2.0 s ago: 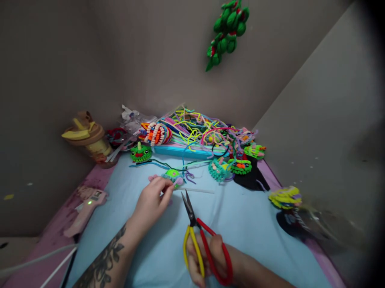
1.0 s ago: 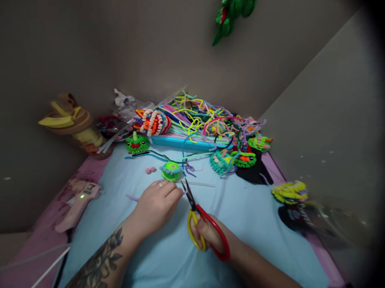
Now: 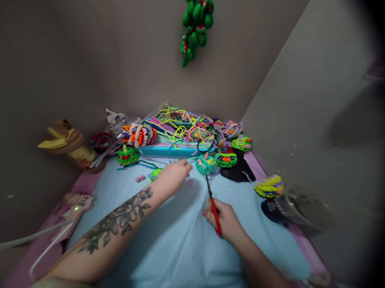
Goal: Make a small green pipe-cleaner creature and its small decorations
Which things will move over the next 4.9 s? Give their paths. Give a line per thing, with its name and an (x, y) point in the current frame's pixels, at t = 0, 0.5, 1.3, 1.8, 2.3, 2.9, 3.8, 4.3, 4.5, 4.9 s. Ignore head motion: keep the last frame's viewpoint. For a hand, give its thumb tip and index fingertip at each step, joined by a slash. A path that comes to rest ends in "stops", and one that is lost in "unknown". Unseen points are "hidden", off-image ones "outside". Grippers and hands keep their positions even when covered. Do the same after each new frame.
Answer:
scissors with red and yellow handles: (212, 203) (213, 191) (196, 179) stops
small lavender pipe-cleaner coil: (190, 182) (184, 185) (172, 191) (175, 197) (175, 199) (175, 201) (176, 194) (177, 194) (176, 194) (175, 196)
left hand: (184, 172)/(187, 172) (187, 182)/(191, 181) (169, 191)/(168, 188) (171, 197)/(173, 197) (170, 200)/(172, 201) (167, 201)/(169, 204) (170, 198)/(172, 202) (172, 198)/(174, 202) (171, 197)/(174, 194) (171, 198)/(172, 201)
right hand: (202, 210)/(212, 215) (210, 201)/(208, 196) (177, 192)/(174, 192) (179, 196)/(178, 200) (177, 198)/(177, 202) (179, 201)/(178, 203) (176, 190)/(179, 194) (178, 191)/(179, 194) (178, 192)/(178, 195) (177, 195)/(175, 195)

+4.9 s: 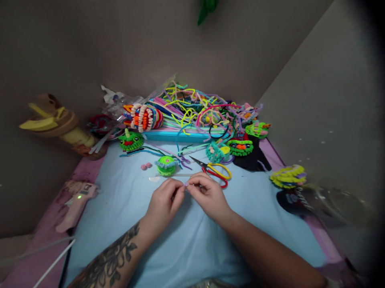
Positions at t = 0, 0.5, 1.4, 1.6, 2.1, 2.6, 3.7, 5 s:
left hand: (183, 189)/(184, 192) (184, 190)/(186, 190) (185, 188)/(185, 193) (185, 187)/(185, 192) (185, 188)/(186, 187) (186, 186)/(186, 190) (191, 187)/(188, 193) (182, 190)/(191, 183)
right hand: (189, 186)/(187, 186) (195, 185)/(192, 187) (189, 181)/(191, 185) (189, 182)/(192, 186) (192, 182)/(193, 187) (191, 184)/(192, 190) (190, 187)/(193, 193) (191, 185)/(195, 191)

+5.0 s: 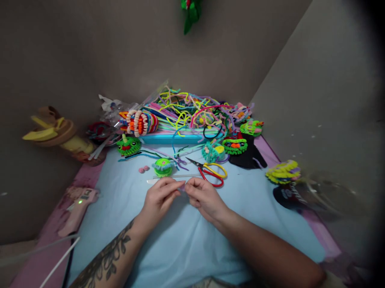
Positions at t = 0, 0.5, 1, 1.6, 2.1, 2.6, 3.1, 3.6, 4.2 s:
small lavender pipe-cleaner coil: (183, 186) (182, 191) (182, 188) (183, 193) (183, 194) (183, 191) (184, 191) (185, 191) (182, 188)
left hand: (177, 191)/(185, 184) (178, 193)/(185, 190) (176, 188)/(179, 184) (182, 190)/(177, 200) (183, 191)/(178, 200) (183, 190)/(179, 197) (184, 189)/(183, 196) (185, 189)/(184, 196) (180, 185)/(179, 192)
right hand: (185, 185)/(189, 191) (183, 189)/(189, 195) (182, 187)/(188, 192) (183, 194)/(178, 190) (183, 196)/(176, 188) (184, 194)/(177, 189) (184, 192)/(178, 190) (184, 192)/(178, 190) (186, 190)/(179, 185)

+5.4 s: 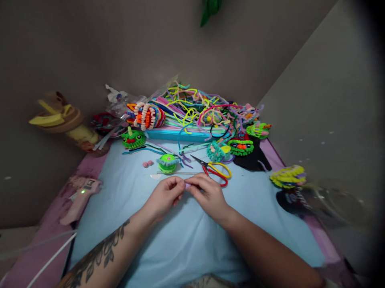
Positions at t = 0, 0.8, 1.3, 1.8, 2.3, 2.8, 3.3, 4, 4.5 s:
small lavender pipe-cleaner coil: (187, 186) (188, 187) (167, 189) stops
blue pipe cleaner: (140, 150) (140, 150) (140, 150) (140, 150) (140, 150) (140, 150) (140, 150) (153, 148) (161, 146)
left hand: (187, 180)/(182, 191) (186, 183)/(183, 192) (158, 186)/(157, 189) (155, 185)/(159, 187) (157, 185)/(161, 190) (158, 187)/(160, 190) (151, 171)/(153, 172) (159, 154)/(162, 153) (157, 146)/(162, 147)
right hand: (189, 186)/(184, 184) (186, 190)/(183, 184) (187, 192)/(180, 184) (187, 191)/(179, 188) (186, 191)/(178, 190) (184, 192)/(177, 191) (187, 193)/(180, 192) (184, 196)/(197, 200) (192, 194)/(205, 204)

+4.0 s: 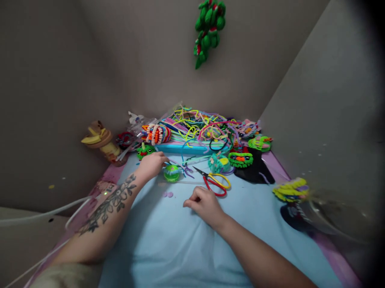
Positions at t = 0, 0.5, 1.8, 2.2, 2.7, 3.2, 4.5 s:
blue pipe cleaner: (161, 159) (168, 158) (173, 192) (169, 198) (169, 202) (167, 198) (189, 180)
left hand: (165, 164)/(168, 164) (165, 158)/(168, 159) (156, 184)/(159, 186) (150, 199)/(153, 200) (148, 209)/(151, 210) (161, 202)/(164, 201) (182, 183)/(186, 183)
right hand: (183, 200)/(194, 205) (187, 198)/(200, 209) (187, 198)/(186, 180) (185, 200)/(182, 202) (189, 201)/(184, 205) (182, 204)/(178, 203) (192, 185)/(193, 185)

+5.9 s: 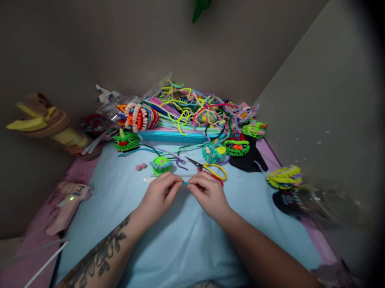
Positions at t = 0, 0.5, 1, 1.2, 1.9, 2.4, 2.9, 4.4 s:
blue pipe cleaner: (185, 184) (186, 225) (190, 221) (184, 222) (180, 232) (192, 232) (212, 231) (216, 226)
left hand: (181, 184)/(184, 186) (187, 187)/(187, 189) (183, 182)/(183, 186) (182, 180)/(180, 186) (186, 183)/(182, 189) (187, 183)/(182, 189) (190, 184)/(187, 182) (186, 183)/(185, 190)
right hand: (189, 184)/(186, 187) (191, 182)/(191, 187) (187, 184)/(184, 183) (191, 179)/(187, 182) (184, 188)/(189, 186) (187, 184)/(190, 188) (189, 179)/(193, 183) (186, 185)/(191, 186)

